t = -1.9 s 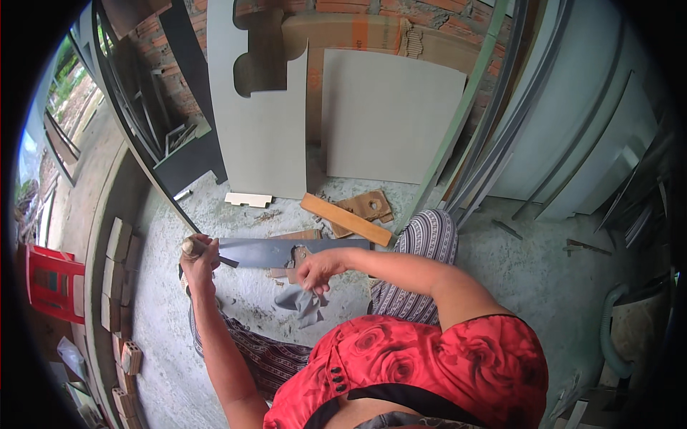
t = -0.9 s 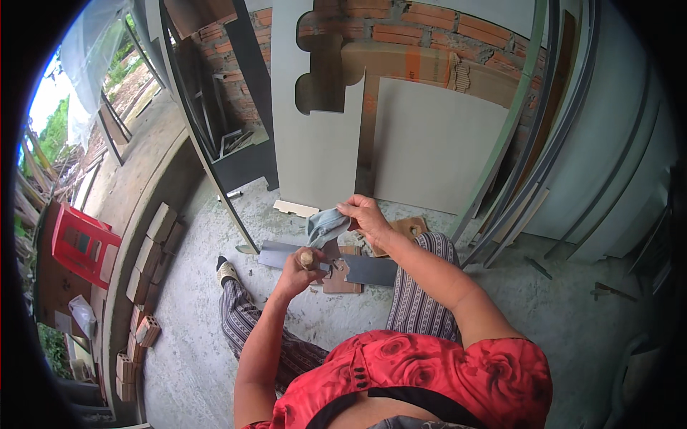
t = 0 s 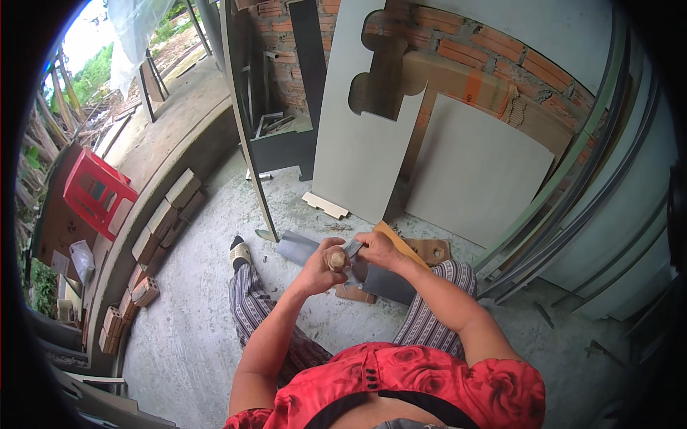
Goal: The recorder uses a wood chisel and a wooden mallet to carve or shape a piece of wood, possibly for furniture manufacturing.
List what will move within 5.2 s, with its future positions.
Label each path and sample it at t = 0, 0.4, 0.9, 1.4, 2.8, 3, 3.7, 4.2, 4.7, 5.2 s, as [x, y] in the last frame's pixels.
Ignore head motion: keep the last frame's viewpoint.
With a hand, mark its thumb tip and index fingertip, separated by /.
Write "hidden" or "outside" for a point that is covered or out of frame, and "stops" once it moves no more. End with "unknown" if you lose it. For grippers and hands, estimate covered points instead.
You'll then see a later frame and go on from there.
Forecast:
wood chisel with wooden handle: [341, 261] [310, 266] [301, 266] [292, 255] [338, 255] [339, 254] [333, 257] stops
long wooden block mallet: [401, 247] [401, 247] [401, 247] [401, 247] [382, 215] [372, 208] [363, 252] [361, 238] [364, 243] [359, 249]
light blue cloth rag: [352, 249] [379, 154] [375, 134] stops
left hand: [344, 279]/[345, 265] [320, 279]/[316, 264] [310, 278]/[307, 263] [308, 258]/[300, 247] [347, 256]/[341, 251] stops
right hand: [356, 247]/[354, 247] [388, 133]/[388, 136] [367, 113]/[389, 97] [384, 152]/[390, 139] [393, 258]/[397, 240] [388, 267]/[398, 231] [390, 289]/[395, 261] [387, 286]/[391, 252] [387, 287]/[395, 263] [386, 291]/[392, 267]

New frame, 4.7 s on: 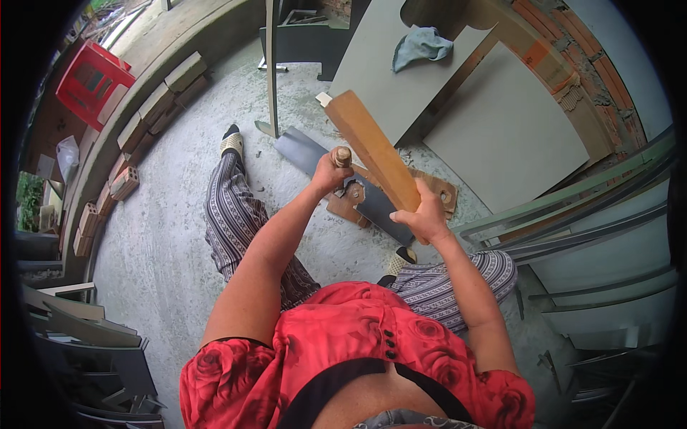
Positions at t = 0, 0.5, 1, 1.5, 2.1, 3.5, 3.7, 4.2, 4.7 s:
wood chisel with wooden handle: [342, 168] [339, 168] [345, 167] [341, 167] [335, 164] [315, 194] [317, 193] [298, 192] [295, 190]
long wooden block mallet: [379, 159] [372, 164] [399, 131] [384, 126] [395, 156] [410, 178] stops
dark gray notched board: [350, 186] [350, 186] [350, 186] [350, 186] [350, 186] [341, 179] [343, 179] [334, 180] [337, 196]
left hand: [350, 172]/[350, 160] [350, 169]/[347, 160] [355, 172]/[352, 162] [353, 170]/[351, 160] [345, 166]/[340, 158] [317, 206]/[315, 200] [317, 207]/[315, 201] [311, 184]/[306, 178] [307, 188]/[300, 184]
right hand: [393, 216]/[408, 191] [389, 220]/[402, 195] [399, 211]/[416, 175] [392, 213]/[408, 178] [400, 207]/[417, 185] [377, 225]/[387, 193] [379, 221]/[391, 191] [382, 208]/[377, 198] [374, 229]/[355, 204]

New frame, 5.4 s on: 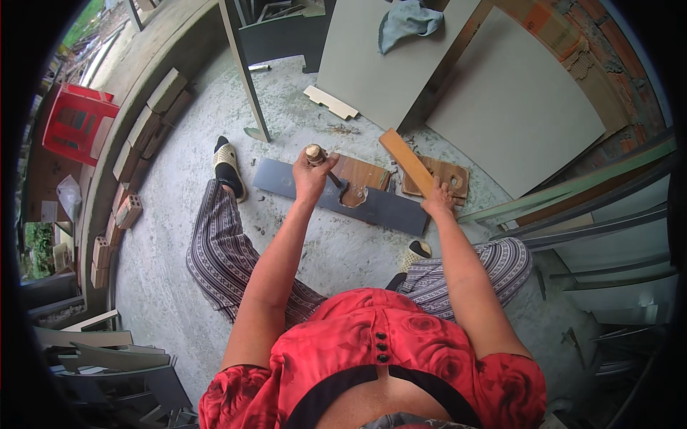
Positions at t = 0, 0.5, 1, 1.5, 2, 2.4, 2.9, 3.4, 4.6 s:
wood chisel with wooden handle: [325, 166] [327, 171] [334, 168] [343, 174] [332, 174] [333, 175] [335, 174] [335, 172] [319, 167]
long wooden block mallet: [412, 167] [413, 166] [395, 170] [353, 188] [428, 160] [333, 161] [389, 175] [393, 169] [394, 169]
left hand: [336, 156]/[325, 156] [338, 163]/[323, 165] [344, 164]/[332, 163] [354, 172]/[348, 162] [346, 172]/[337, 167] [348, 171]/[340, 166] [350, 170]/[342, 168] [346, 168]/[338, 165] [322, 156]/[314, 157]
right hand: [427, 203]/[438, 175] [430, 198]/[437, 180] [413, 185]/[422, 168] [391, 214]/[399, 171] [402, 214]/[430, 158] [384, 220]/[398, 170] [399, 212]/[411, 172] [401, 212]/[413, 167] [394, 211]/[404, 167]

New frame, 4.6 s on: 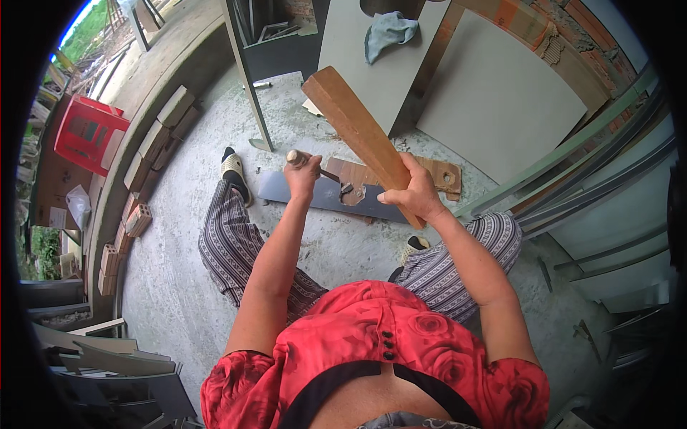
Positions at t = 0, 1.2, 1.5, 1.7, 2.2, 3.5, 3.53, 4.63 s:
wood chisel with wooden handle: [316, 169] [323, 181] [323, 171] [317, 170] [323, 173] [320, 171] [320, 171] [302, 190]
long wooden block mallet: [363, 137] [340, 172] [364, 144] [366, 143] [338, 120] [351, 146] [351, 146] [376, 151]
left hand: [317, 159]/[310, 160] [336, 172]/[331, 167] [327, 161]/[320, 162] [323, 160]/[316, 161] [332, 164]/[326, 165] [327, 164]/[319, 165] [327, 165]/[319, 166] [297, 178]/[293, 182]
right hand: [382, 197]/[389, 158] [380, 213]/[383, 177] [386, 202]/[393, 167] [387, 198]/[396, 162] [374, 199]/[386, 152] [383, 201]/[390, 165] [382, 202]/[388, 165] [382, 189]/[391, 168]

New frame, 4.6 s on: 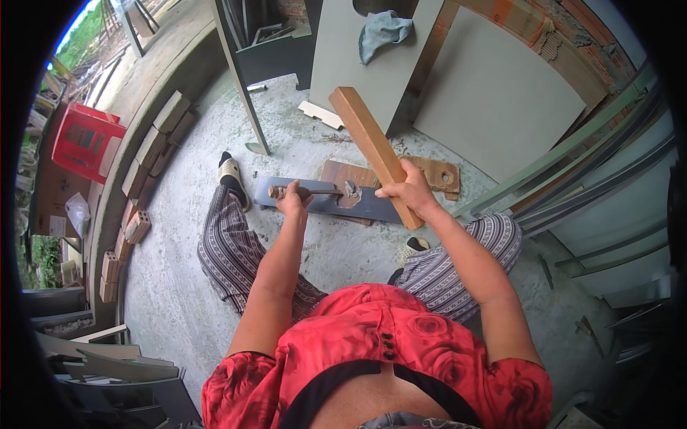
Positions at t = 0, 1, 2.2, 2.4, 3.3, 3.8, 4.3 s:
wood chisel with wooden handle: [302, 192] [317, 173] [322, 171] [317, 175] [321, 182] [296, 150] [258, 144]
long wooden block mallet: [376, 153] [331, 136] [359, 153] [364, 148] [334, 161] [406, 160] [408, 170]
left hand: [296, 181]/[293, 185] [327, 169]/[322, 168] [329, 165]/[321, 168] [326, 168]/[317, 170] [331, 171]/[329, 171] [311, 149]/[304, 141] [264, 134]/[258, 131]
right hand: [382, 191]/[391, 170] [368, 207]/[378, 158] [383, 208]/[389, 166] [384, 202]/[394, 161] [369, 208]/[376, 174] [424, 186]/[426, 167] [377, 137]/[379, 139]

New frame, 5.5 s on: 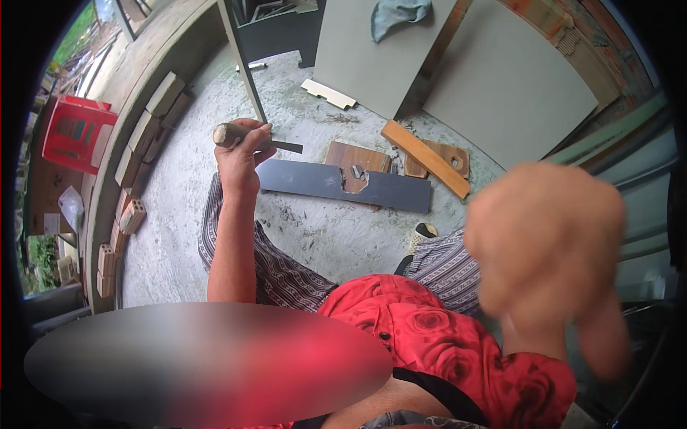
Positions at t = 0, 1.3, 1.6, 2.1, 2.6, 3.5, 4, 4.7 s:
wood chisel with wooden handle: [254, 140] [254, 123] [258, 123] [261, 121] [258, 123] [264, 122] [267, 121] [264, 116]
dark gray notched board: [345, 188] [345, 188] [349, 184] [349, 180] [355, 154] [358, 149] [343, 188] [348, 179]
left hand: [265, 128]/[256, 124] [268, 111]/[261, 108] [273, 112]/[264, 110] stops
right hand: [535, 373]/[508, 325] [372, 208]/[365, 172] [391, 216]/[380, 175] [396, 206]/[384, 169] [391, 179]/[396, 174] [382, 205]/[396, 162] [382, 224]/[375, 186] [385, 212]/[379, 172]

